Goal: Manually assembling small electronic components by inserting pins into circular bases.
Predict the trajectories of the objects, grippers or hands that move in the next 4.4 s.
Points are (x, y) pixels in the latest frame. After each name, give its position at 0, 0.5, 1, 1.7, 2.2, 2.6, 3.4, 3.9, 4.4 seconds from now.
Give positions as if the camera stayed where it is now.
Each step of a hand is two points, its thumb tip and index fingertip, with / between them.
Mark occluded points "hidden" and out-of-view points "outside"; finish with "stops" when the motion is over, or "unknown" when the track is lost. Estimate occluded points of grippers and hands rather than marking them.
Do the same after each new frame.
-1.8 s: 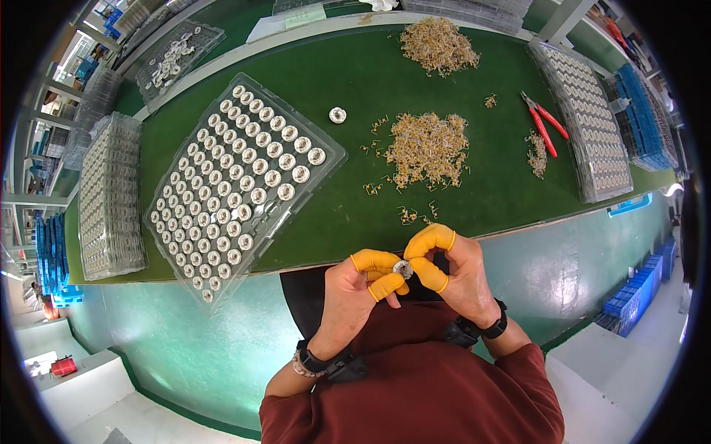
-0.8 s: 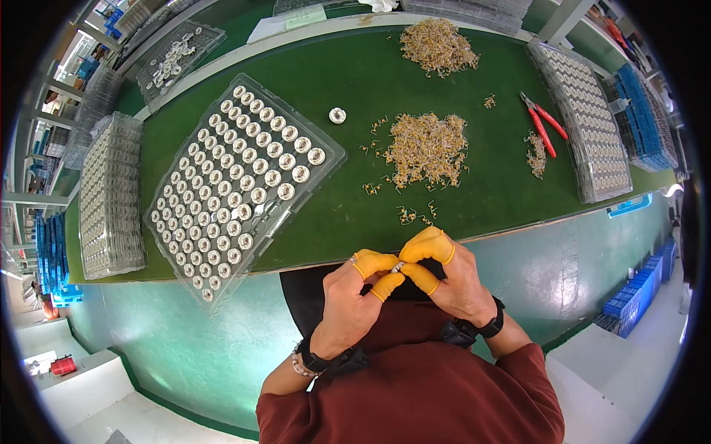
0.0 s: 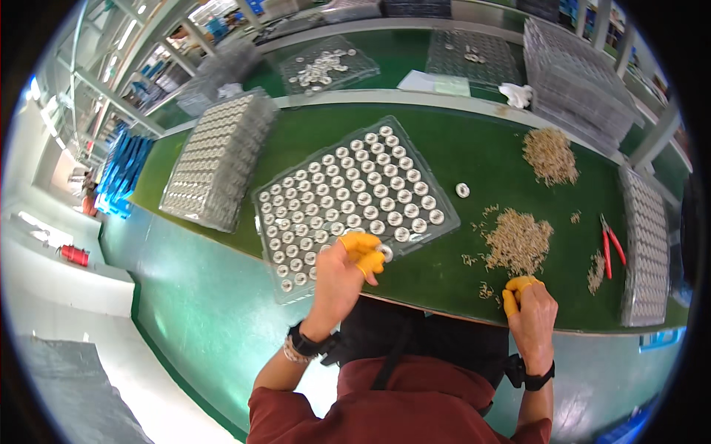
white circular base: hidden hidden (355, 230) (361, 237) (456, 320) (456, 317) (456, 321) (463, 319) (448, 299)
left hand: (378, 254)/(377, 242) (374, 239)/(368, 231) (351, 230)/(342, 226) (366, 238)/(359, 229) (450, 320)/(454, 307) (448, 323)/(451, 311) (447, 327)/(451, 315) (452, 330)/(455, 310) (440, 301)/(450, 287)
right hand: (508, 293)/(515, 288) (507, 288)/(515, 287) (507, 285)/(515, 285) (525, 288)/(525, 280) (475, 312)/(478, 306) (466, 315)/(468, 305) (461, 320)/(467, 313) (460, 323)/(473, 314) (501, 298)/(507, 291)

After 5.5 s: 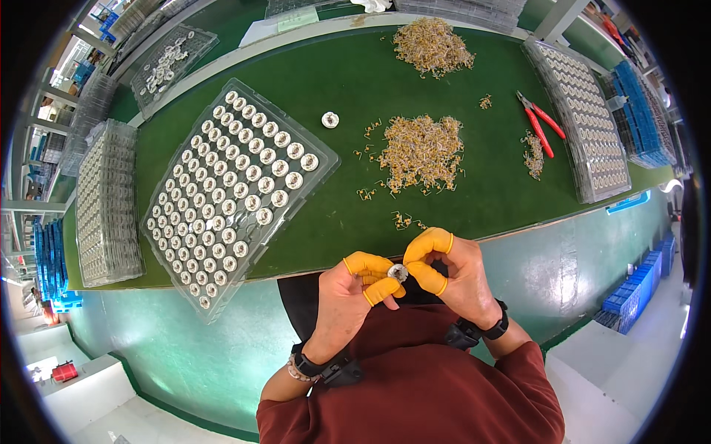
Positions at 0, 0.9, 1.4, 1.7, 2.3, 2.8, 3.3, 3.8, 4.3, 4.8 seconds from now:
white circular base: (398, 272) (400, 273) (399, 276) (398, 276) (232, 238) (252, 232) stops
white circular base: (229, 206) (229, 206) (229, 206) (229, 206) (229, 206) (229, 206) (229, 206) (232, 212) (386, 256) (387, 259)
left hand: (394, 281)/(392, 264) (396, 282)/(393, 266) (398, 284)/(393, 270) (393, 282)/(392, 268) (238, 237)/(230, 229) (252, 227)/(245, 221) (239, 223)/(231, 220) (234, 215)/(222, 213) (382, 265)/(379, 247) (385, 268)/(381, 254)
right hand: (409, 266)/(412, 256) (408, 273)/(414, 265) (405, 279)/(410, 265) (416, 266)/(420, 247) (439, 229)/(443, 225) (445, 224)/(446, 216) (447, 224)/(449, 216) (442, 230)/(445, 221) (401, 250)/(405, 241) (400, 253)/(404, 247)

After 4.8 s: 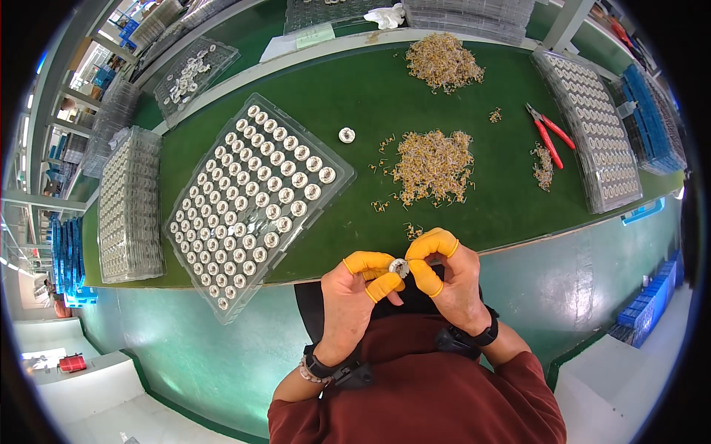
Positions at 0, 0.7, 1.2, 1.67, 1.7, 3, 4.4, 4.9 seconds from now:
white circular base: (399, 268) (399, 269) (404, 272) (364, 264) (364, 265) (403, 266) (425, 287) (297, 235)
left hand: (396, 276)/(393, 262) (397, 277)/(395, 261) (404, 284)/(397, 262) (359, 269)/(362, 248) (360, 269)/(363, 248) (401, 275)/(403, 256) (417, 289)/(417, 274) (302, 239)/(299, 226)
right hand: (412, 262)/(415, 257) (406, 267)/(415, 259) (409, 273)/(417, 263) (430, 234)/(430, 220) (429, 234)/(430, 221) (445, 236)/(449, 229) (427, 286)/(435, 274) (437, 232)/(438, 220)

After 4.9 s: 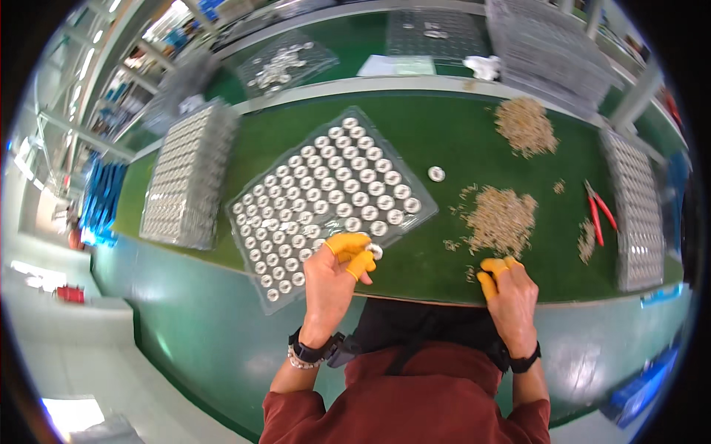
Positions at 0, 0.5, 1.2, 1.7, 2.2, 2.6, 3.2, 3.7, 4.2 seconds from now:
white circular base: (374, 252) (335, 236) (331, 229) stops
white circular base: hidden hidden (299, 211) (378, 248) (469, 291) (466, 292) (463, 292) (443, 276) (444, 271)
left hand: (369, 255)/(369, 243) (323, 237)/(320, 229) (298, 211)/(289, 203) (374, 250)/(369, 235) (461, 294)/(465, 280) (461, 297)/(464, 281) (458, 298)/(462, 286) (443, 278)/(451, 261) (443, 274)/(453, 256)
right hand: (484, 276)/(489, 265) (496, 273)/(498, 268) (498, 278)/(498, 263) (485, 273)/(491, 265) (482, 287)/(488, 280) (475, 289)/(484, 284) (469, 293)/(479, 289) (491, 275)/(497, 263) (492, 270)/(500, 258)

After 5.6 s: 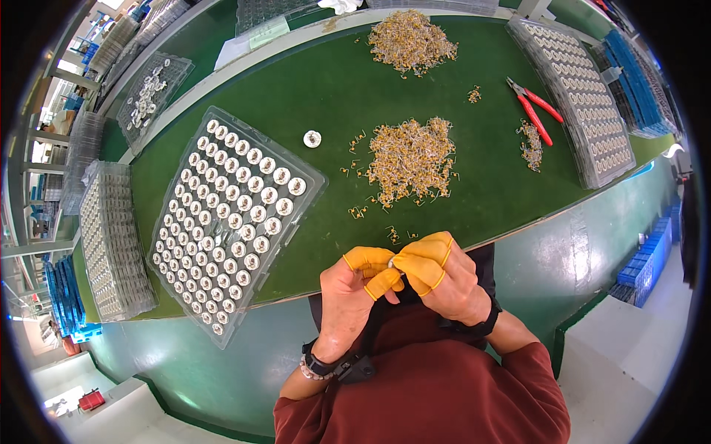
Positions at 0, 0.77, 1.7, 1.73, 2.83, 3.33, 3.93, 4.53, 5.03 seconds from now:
white circular base: (393, 263) (268, 268) (232, 223) stops
white circular base: hidden hidden (210, 217) (210, 217) (394, 257) (397, 264) (398, 259) (372, 247) (369, 251)
left hand: (394, 271)/(392, 256) (266, 272)/(256, 257) (219, 232)/(212, 230) (213, 228)/(206, 226) (391, 268)/(387, 248) (391, 273)/(389, 256) (395, 272)/(388, 250) (365, 251)/(369, 228) (365, 255)/(367, 230)
right hand: (405, 268)/(401, 256) (414, 241)/(415, 230) (429, 240)/(416, 230) (429, 240)/(416, 231) (408, 256)/(406, 242) (406, 256)/(407, 247) (402, 259)/(411, 249) (449, 202)/(458, 199) (450, 225)/(455, 219)

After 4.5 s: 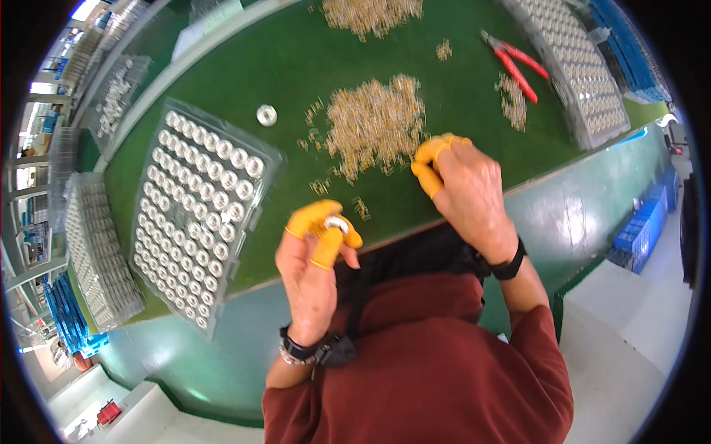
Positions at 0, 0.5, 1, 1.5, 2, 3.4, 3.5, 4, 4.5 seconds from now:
white circular base: (337, 224) (333, 230) (344, 238) (360, 241) (365, 241) (379, 246) (378, 247) (376, 251) (323, 254)
left hand: (329, 229)/(332, 204) (330, 234)/(330, 206) (340, 243)/(342, 223) (359, 249)/(354, 230) (364, 251)/(357, 232) (377, 255)/(373, 237) (377, 256)/(373, 238) (379, 257)/(372, 241) (319, 260)/(316, 245)
right hand: (422, 167)/(432, 163) (425, 192)/(430, 186) (422, 200)/(421, 190) (414, 194)/(416, 181) (416, 194)/(416, 178) (390, 236)/(387, 225) (389, 238)/(391, 229) (386, 250)/(380, 241) (431, 195)/(431, 180)

